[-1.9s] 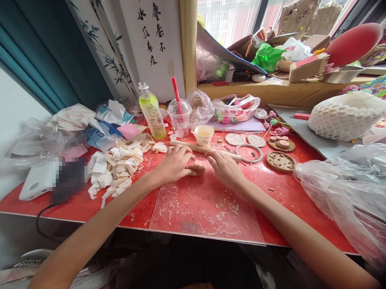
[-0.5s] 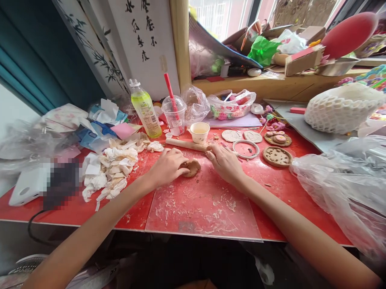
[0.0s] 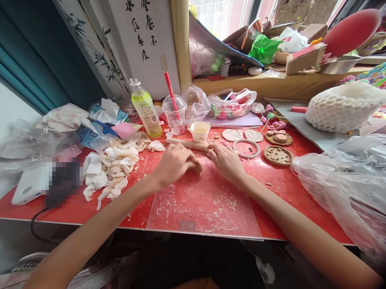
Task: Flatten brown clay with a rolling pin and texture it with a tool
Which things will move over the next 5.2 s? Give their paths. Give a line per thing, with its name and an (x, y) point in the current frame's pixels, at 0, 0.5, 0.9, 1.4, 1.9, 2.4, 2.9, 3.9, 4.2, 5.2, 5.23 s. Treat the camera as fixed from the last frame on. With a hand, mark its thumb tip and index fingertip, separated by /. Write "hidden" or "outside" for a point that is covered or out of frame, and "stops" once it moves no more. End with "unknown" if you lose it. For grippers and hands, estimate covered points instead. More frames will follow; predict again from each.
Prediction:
wooden rolling pin: (197, 146) (203, 147) (197, 146) (197, 146) (197, 146) (186, 145) (186, 145) (195, 147) (193, 142) (200, 95) (197, 95)
left hand: (196, 160)/(195, 157) (203, 164)/(201, 164) (193, 165)/(193, 162) (196, 171)/(195, 163) (197, 183)/(203, 165) (152, 153)/(161, 144) (165, 165)/(162, 165) (177, 146)/(181, 137) (171, 140)/(180, 132) (218, 93)/(211, 101) (218, 93)/(210, 102)
right hand: (209, 151)/(208, 150) (210, 150)/(209, 150) (209, 150)/(209, 150) (209, 151)/(208, 150) (207, 152)/(207, 151) (178, 132)/(174, 83) (186, 138)/(181, 123) (213, 154)/(209, 151) (214, 153)/(213, 148) (186, 153)/(196, 152) (185, 153)/(195, 152)

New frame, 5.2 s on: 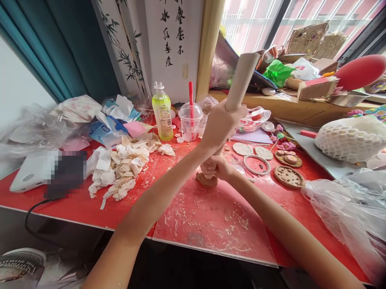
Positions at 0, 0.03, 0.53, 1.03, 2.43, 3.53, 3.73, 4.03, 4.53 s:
wooden rolling pin: (230, 108) (228, 108) (220, 101) (228, 111) (243, 114) (217, 105) (197, 100) (235, 114) (229, 106)
left hand: (250, 109)/(242, 116) (251, 109)/(241, 116) (245, 105)/(238, 110) (248, 110)/(236, 121) (251, 118)/(249, 133) (233, 98)/(218, 112) (219, 84)/(206, 100) (220, 114)/(221, 121) (258, 111)/(239, 123)
right hand: (202, 162)/(211, 161) (201, 161)/(211, 161) (199, 153)/(210, 155) (202, 163)/(212, 163) (201, 164)/(214, 165) (205, 158)/(201, 160) (229, 138)/(202, 143) (220, 139)/(205, 148) (218, 140)/(199, 150)

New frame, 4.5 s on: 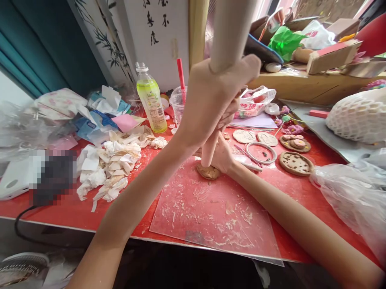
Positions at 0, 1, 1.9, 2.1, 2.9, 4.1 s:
wooden rolling pin: (223, 80) (233, 89) (224, 72) (224, 76) (234, 85) (239, 91)
left hand: (262, 82)/(236, 103) (272, 85)/(237, 108) (266, 79)/(236, 101) (255, 79)/(232, 99) (262, 87)/(238, 107) (270, 98)/(242, 115)
right hand: (215, 128)/(194, 141) (199, 151)/(199, 166) (201, 152)/(201, 167) (204, 146)/(202, 165) (202, 154)/(204, 170) unknown

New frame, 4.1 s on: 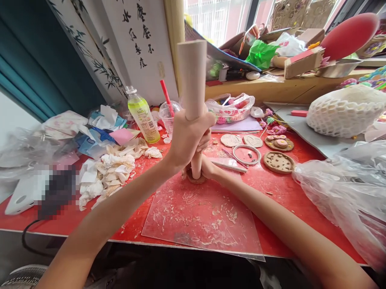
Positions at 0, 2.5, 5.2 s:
wooden rolling pin: (194, 111) (185, 123) (176, 110)
left hand: (219, 114)/(200, 128) (210, 137)/(193, 148) (205, 125)/(193, 137)

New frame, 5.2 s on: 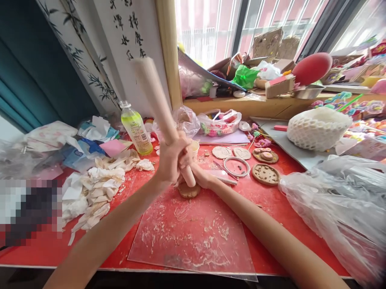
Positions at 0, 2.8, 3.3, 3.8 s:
wooden rolling pin: (167, 128) (169, 137) (170, 134) (156, 125)
left hand: (195, 142)/(184, 153) (191, 146)/(176, 156) (189, 145)/(176, 155) (186, 142)/(175, 153)

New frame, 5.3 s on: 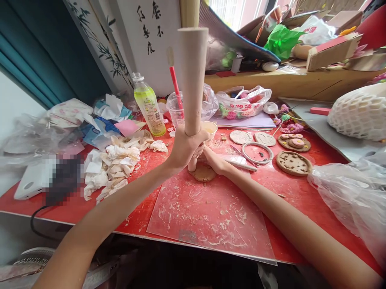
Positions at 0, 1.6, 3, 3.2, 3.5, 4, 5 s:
wooden rolling pin: (193, 112) (175, 110) (142, 104) (170, 119) (170, 108) (178, 117) (185, 121)
left hand: (213, 125)/(196, 137) (204, 125)/(187, 137) (187, 123)/(177, 140) (198, 132)/(183, 144) (206, 127)/(189, 141) (212, 134)/(193, 146) (213, 143)/(195, 152)

